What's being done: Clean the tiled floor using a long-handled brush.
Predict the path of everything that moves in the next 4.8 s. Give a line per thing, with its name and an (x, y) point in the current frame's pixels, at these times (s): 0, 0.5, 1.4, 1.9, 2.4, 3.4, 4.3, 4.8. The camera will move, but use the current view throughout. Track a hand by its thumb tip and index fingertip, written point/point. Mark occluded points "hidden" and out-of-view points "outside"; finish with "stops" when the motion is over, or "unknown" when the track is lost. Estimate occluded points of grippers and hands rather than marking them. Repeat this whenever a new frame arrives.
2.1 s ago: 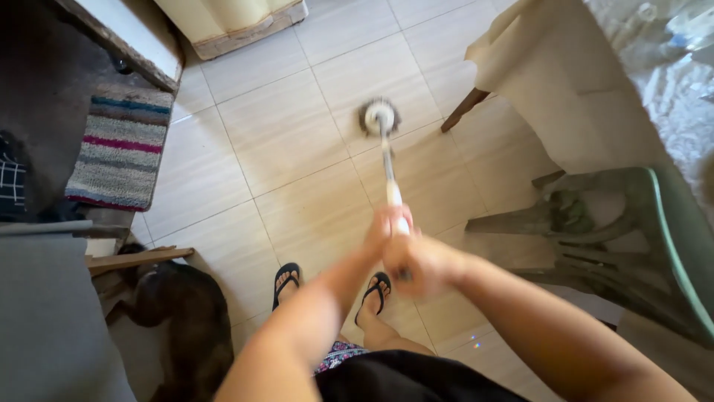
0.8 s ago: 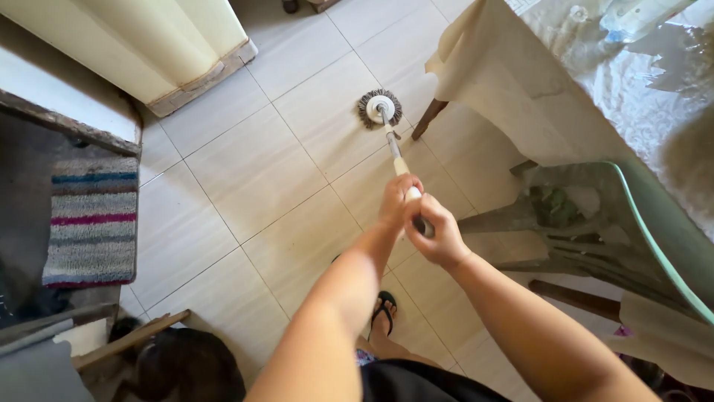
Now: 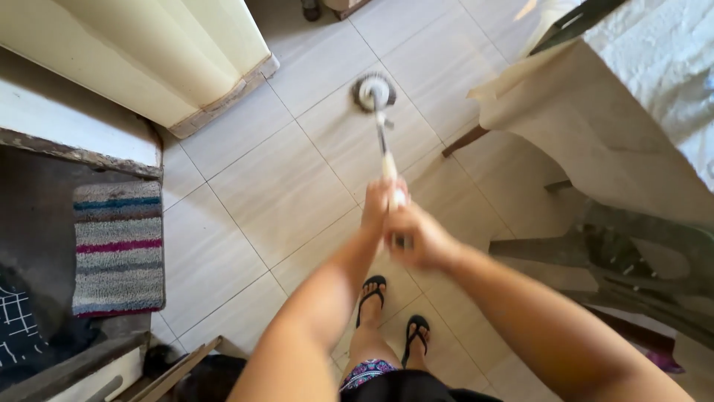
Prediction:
long-handled white spin mop: (386, 154) (354, 156) (295, 159) (385, 201) (409, 173) (470, 197) (550, 293) (565, 372)
left hand: (393, 180)/(403, 196) (374, 190)/(376, 193) (312, 177)/(324, 191) (414, 238)/(419, 246) (425, 206)/(428, 221) (434, 211)/(403, 166) (461, 231)/(442, 216) (559, 306)/(591, 304)
right hand: (393, 246)/(392, 242) (364, 249)/(360, 245) (324, 244)/(321, 245) (430, 337)/(427, 329) (432, 294)/(425, 287) outside/(653, 228) outside outside

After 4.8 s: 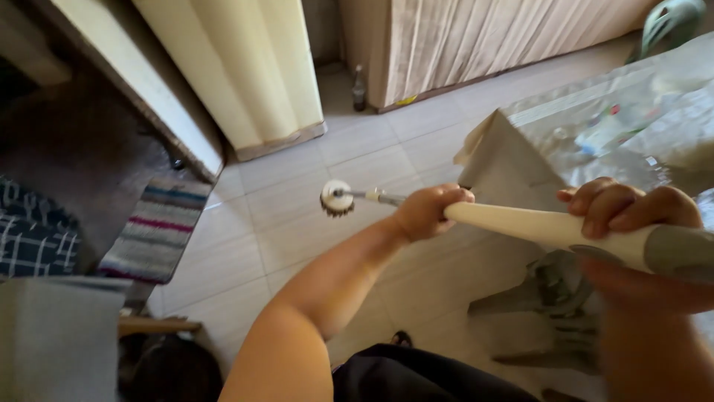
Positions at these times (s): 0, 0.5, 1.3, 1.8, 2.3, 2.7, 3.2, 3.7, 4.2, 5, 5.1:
long-handled white spin mop: (430, 205) (360, 245) (355, 296) (374, 297) (363, 304) (359, 306) (357, 305) (353, 302) (352, 318) (359, 326) (356, 319)
left hand: (456, 218)/(471, 204) (387, 275)/(396, 279) (376, 352)/(379, 345) (394, 345)/(396, 344) (384, 351)/(385, 350) (380, 355)/(381, 353) (376, 351)/(379, 353) (370, 347)/(372, 347) (371, 364)/(374, 369) (380, 380)/(381, 376) (379, 363)/(379, 363)
right hand: (698, 258)/(616, 228) (436, 371)/(411, 349) (362, 391)/(367, 364) (389, 367)/(378, 364) (379, 364)/(374, 376) (375, 368)/(370, 380) (370, 366)/(366, 378) (363, 360)/(360, 375) (365, 384)/(361, 398) (378, 388)/(370, 401) (377, 377)/(367, 388)

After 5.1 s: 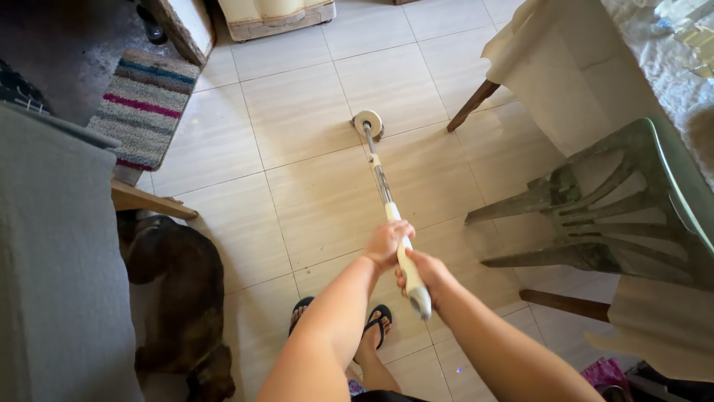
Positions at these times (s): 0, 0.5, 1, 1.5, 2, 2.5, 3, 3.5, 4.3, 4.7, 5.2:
long-handled white spin mop: (388, 199) (392, 176) (376, 187) stops
left hand: (410, 238)/(410, 238) (413, 214)/(413, 216) (396, 231)/(396, 230) (390, 229)/(390, 229) (390, 227)/(391, 228) (391, 234)/(391, 235) stops
right hand: (409, 249)/(399, 259) (407, 227)/(403, 236) (395, 238)/(385, 249) (388, 236)/(379, 246) stops

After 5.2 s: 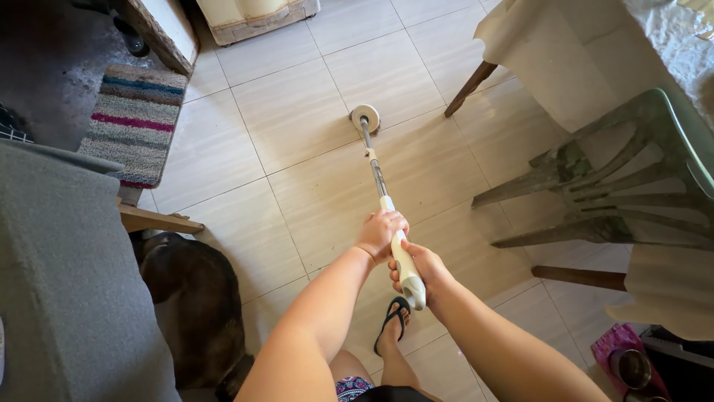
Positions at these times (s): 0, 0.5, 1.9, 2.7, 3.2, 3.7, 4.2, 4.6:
long-handled white spin mop: (383, 192) (388, 187) (388, 182) (390, 191) (388, 184) (385, 189) (383, 182) (425, 193)
left hand: (402, 239)/(402, 235) (411, 228)/(411, 227) (407, 225)/(409, 223) (409, 234)/(410, 234) (407, 228)/(406, 226) (405, 236)/(406, 234) (401, 227)/(401, 225) (456, 226)/(459, 219)
right hand: (405, 239)/(393, 252) (418, 229)/(403, 239) (412, 225)/(400, 239) (413, 238)/(400, 249) (409, 229)/(396, 242) (407, 239)/(394, 250) (401, 229)/(390, 240) (473, 234)/(450, 249)

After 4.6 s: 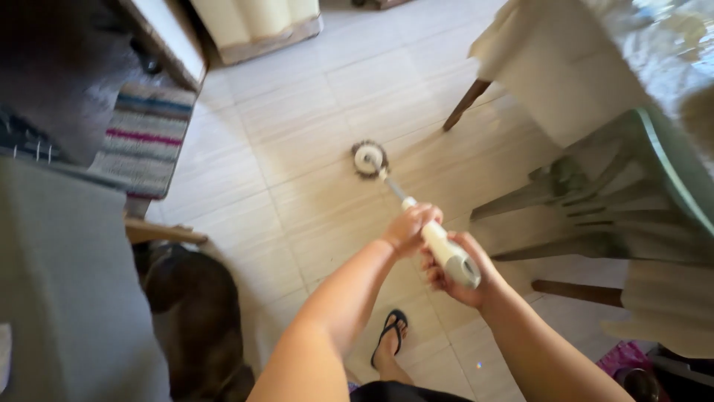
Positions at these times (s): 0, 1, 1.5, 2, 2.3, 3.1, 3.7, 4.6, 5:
long-handled white spin mop: (405, 199) (378, 90) (377, 104) (397, 82) (392, 99) (363, 107) (357, 114) (386, 92) (382, 96)
left hand: (437, 230)/(438, 223) (395, 126)/(397, 135) (398, 165)/(390, 162) (411, 125)/(412, 136) (414, 162)/(411, 159) (376, 158)/(376, 170) (393, 171)/(383, 171) (398, 130)/(397, 142) (392, 154)/(389, 159)
right hand: (448, 237)/(427, 252) (374, 149)/(381, 135) (367, 174)/(368, 160) (391, 140)/(393, 130) (394, 154)/(395, 149) (360, 185)/(363, 170) (370, 179)/(375, 172) (373, 140)/(379, 135) (370, 143)/(375, 135)

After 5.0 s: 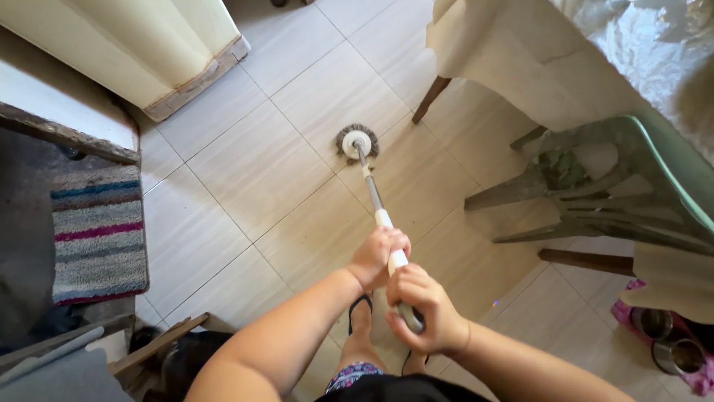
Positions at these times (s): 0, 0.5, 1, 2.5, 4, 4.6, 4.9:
long-handled white spin mop: (378, 205) (377, 199) (386, 182) (481, 244) (496, 160) (455, 219) (478, 192)
left hand: (406, 257)/(403, 257) (395, 231)/(396, 246) (406, 212)/(407, 225) (483, 279)/(479, 293) (487, 183)/(487, 191) (437, 260)/(438, 267) (462, 220)/(458, 224)
right hand: (393, 313)/(397, 309) (387, 292)/(389, 288) (395, 269)/(399, 269) (487, 367)/(498, 365) (464, 204)/(472, 202) (403, 309)/(418, 303) (433, 242)/(441, 240)

